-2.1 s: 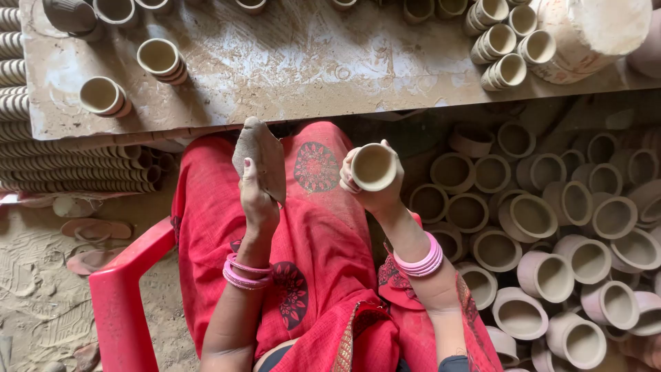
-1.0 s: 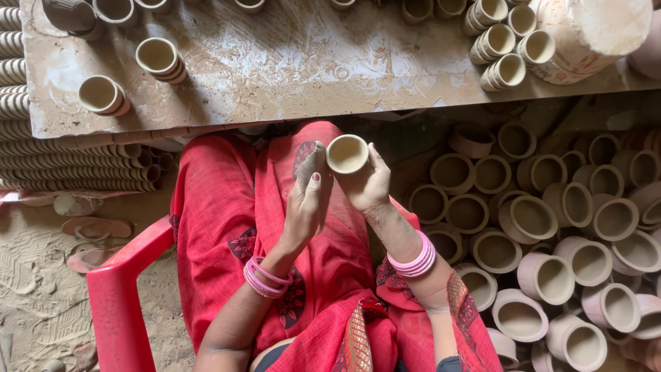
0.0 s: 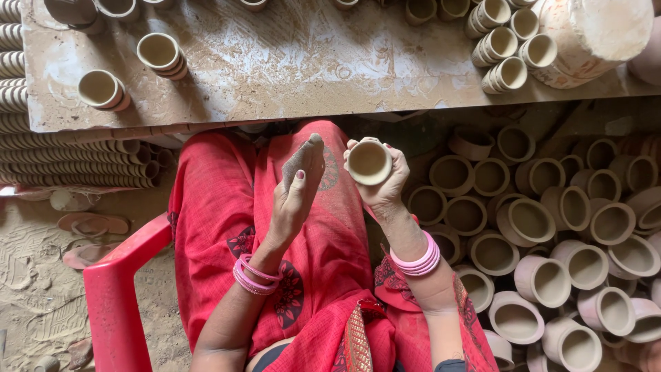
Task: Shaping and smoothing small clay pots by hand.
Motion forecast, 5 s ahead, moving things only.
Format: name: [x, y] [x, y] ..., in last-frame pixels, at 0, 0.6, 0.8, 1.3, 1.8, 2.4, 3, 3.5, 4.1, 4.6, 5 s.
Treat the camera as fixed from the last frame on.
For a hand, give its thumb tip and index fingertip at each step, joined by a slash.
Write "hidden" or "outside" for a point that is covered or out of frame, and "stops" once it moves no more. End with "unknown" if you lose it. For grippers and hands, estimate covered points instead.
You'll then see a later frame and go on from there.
small clay cup: [369, 162] [372, 160] [372, 160] [370, 157] [367, 160] [360, 162] [350, 170] [363, 166] [354, 172] stops
grey-green sandpaper piece: [306, 170] [328, 181] [326, 171] [335, 176] [320, 162] [331, 186] [301, 168] [307, 174] [326, 192] [332, 180] [335, 188]
left hand: [301, 173]/[309, 143] [361, 201]/[368, 174] [354, 189]/[357, 161] [358, 198]/[367, 175] [334, 179]/[345, 157] [328, 184]/[332, 157] [304, 175]/[304, 145] [315, 184]/[315, 154] [320, 186]/[327, 167] [338, 201]/[342, 171] [342, 211]/[356, 187]
right hand: [389, 144]/[365, 141] [395, 145]/[377, 139] [396, 144]/[378, 138] [390, 146]/[372, 141] [386, 146]/[370, 143] [381, 149]/[368, 142] [371, 148]/[348, 150] [382, 144]/[357, 145] [373, 156]/[350, 150] [376, 158]/[352, 154] [375, 159]/[351, 157]

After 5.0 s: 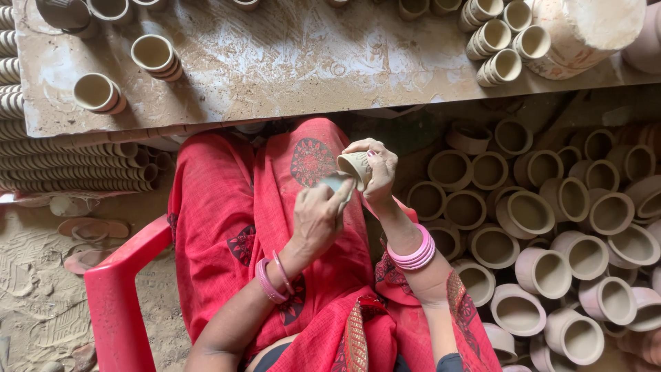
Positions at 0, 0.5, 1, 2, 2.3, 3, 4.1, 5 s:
small clay cup: [355, 169] [347, 173] [347, 173] [346, 175] [342, 175] [337, 177] [322, 180] [332, 182]
grey-green sandpaper piece: [335, 185] [331, 187] [332, 199] [336, 190] [331, 187] [330, 184] [316, 179] [328, 195]
left hand: [342, 208]/[356, 183] [340, 200]/[344, 189] [339, 198]/[344, 188] [340, 201]/[345, 188] [335, 201]/[346, 192] [334, 204]/[343, 195] [320, 188]/[328, 173] [333, 203]/[335, 200]
right hand: [374, 155]/[350, 154] [356, 161]/[341, 158] [357, 158]/[341, 157] [359, 157]/[338, 160] [358, 155]/[336, 162] [349, 161]/[334, 165] [334, 159]/[317, 169] [335, 167]/[323, 173]

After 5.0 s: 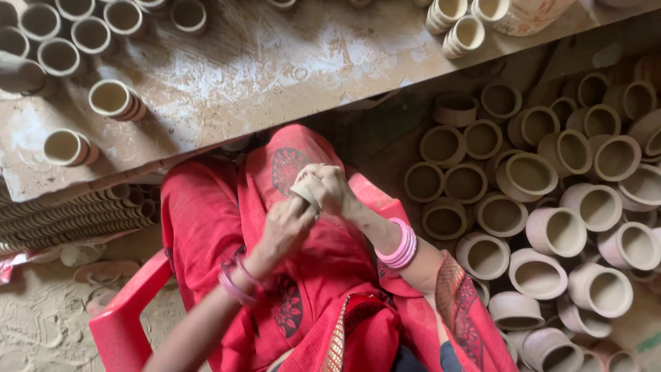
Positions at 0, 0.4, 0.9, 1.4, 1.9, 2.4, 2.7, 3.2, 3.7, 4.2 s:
small clay cup: [308, 190] [308, 183] [303, 186] [312, 186] [329, 184] [319, 192] [321, 187] [310, 178] [314, 178] [315, 177]
grey-green sandpaper piece: [304, 205] [302, 227] [300, 234] [303, 193] [263, 224] [312, 191] [313, 190] [261, 232] [254, 227] [273, 221]
left hand: [311, 211]/[312, 209] [312, 209]/[315, 201] [307, 211]/[314, 208] [312, 205]/[314, 195] [259, 203]/[264, 180] [316, 208]/[317, 199] [318, 201]/[317, 193] [278, 213]/[282, 212] [249, 205]/[247, 186] [275, 207]/[275, 190]
right hand: [306, 176]/[298, 183] [312, 166]/[301, 180] [305, 172]/[290, 169] [315, 171]/[306, 173] [334, 155]/[313, 172] [327, 165]/[309, 181] [327, 163]/[309, 177] [323, 152]/[299, 169] [324, 145]/[297, 165] [324, 149]/[304, 165]

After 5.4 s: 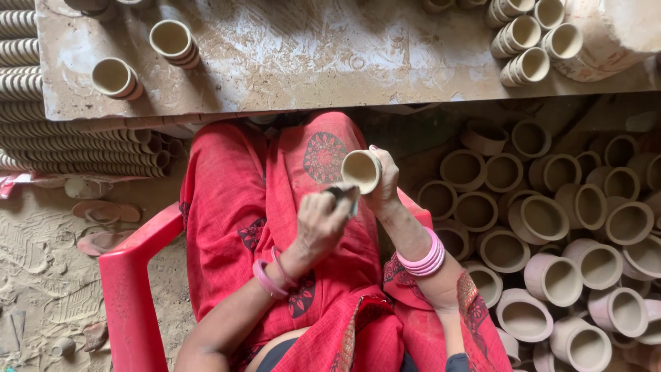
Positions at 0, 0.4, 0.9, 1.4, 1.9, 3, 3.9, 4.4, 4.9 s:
small clay cup: [362, 172] [363, 170] [358, 175] [354, 174] [364, 157] [324, 158] [360, 166] stops
grey-green sandpaper piece: [342, 196] [348, 197] [300, 173] [334, 183] [279, 166] [302, 159] [329, 173] [316, 174] [319, 177]
left hand: [344, 195]/[348, 178] [352, 197]/[356, 184] [304, 183]/[308, 161] [338, 194]/[342, 178] [285, 170]/[284, 153] [291, 170]/[307, 148] [337, 203]/[337, 173] [344, 186]/[347, 161] [347, 190]/[347, 167]
right hand: [378, 146]/[364, 155] [381, 144]/[366, 153] [363, 158]/[359, 156] [373, 151]/[353, 158] [383, 140]/[363, 145] [324, 178]/[327, 157] [384, 142]/[357, 150] [366, 152]/[358, 154] [382, 143]/[363, 152]

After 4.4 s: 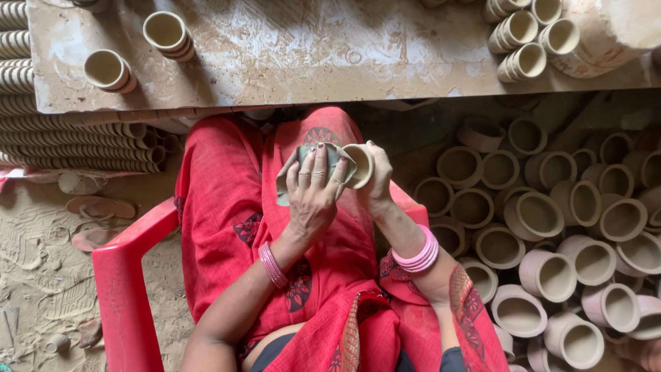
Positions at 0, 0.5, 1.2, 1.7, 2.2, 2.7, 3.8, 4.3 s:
small clay cup: [356, 165] [359, 164] [359, 166] [365, 163] [358, 174] [370, 163] [385, 163] [375, 161]
grey-green sandpaper piece: [313, 172] [316, 175] [320, 184] [341, 193] [289, 163] [322, 175] [293, 155] [278, 163]
left hand: [341, 183]/[345, 159] [344, 188]/[345, 164] [348, 199]/[351, 175] [351, 209]/[361, 185] [288, 181]/[289, 149] [322, 198]/[331, 169] [300, 172]/[295, 143] [287, 184]/[288, 154]
right hand: [363, 150]/[356, 153] [379, 142]/[360, 150] [373, 148]/[355, 154] [374, 147]/[359, 154] [350, 161]/[353, 159] [392, 143]/[364, 149] [353, 166]/[372, 148] [389, 138]/[359, 156]

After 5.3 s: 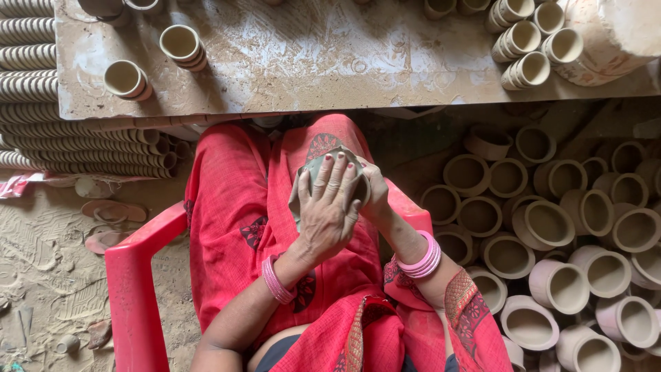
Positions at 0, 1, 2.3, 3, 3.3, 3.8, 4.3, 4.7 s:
small clay cup: [357, 183] [357, 172] [347, 172] [354, 176] [350, 171] [355, 173] [348, 168] [343, 169]
grey-green sandpaper piece: [326, 181] [333, 179] [310, 183] [322, 179] [333, 199] [348, 200] [346, 190] [338, 185]
left hand: [357, 203]/[352, 166] [358, 200]/[359, 167] [315, 195]/[313, 164] [324, 212]/[323, 177] [347, 231]/[356, 200] [366, 224]/[372, 195] [363, 211]/[366, 183] [357, 207]/[361, 180]
right hand: [348, 178]/[347, 168] [349, 170]/[340, 161] [363, 153]/[338, 154] [367, 152]/[345, 165] [368, 157]/[341, 162] [357, 169]/[359, 147] [383, 215]/[390, 195] [339, 193]/[349, 174]

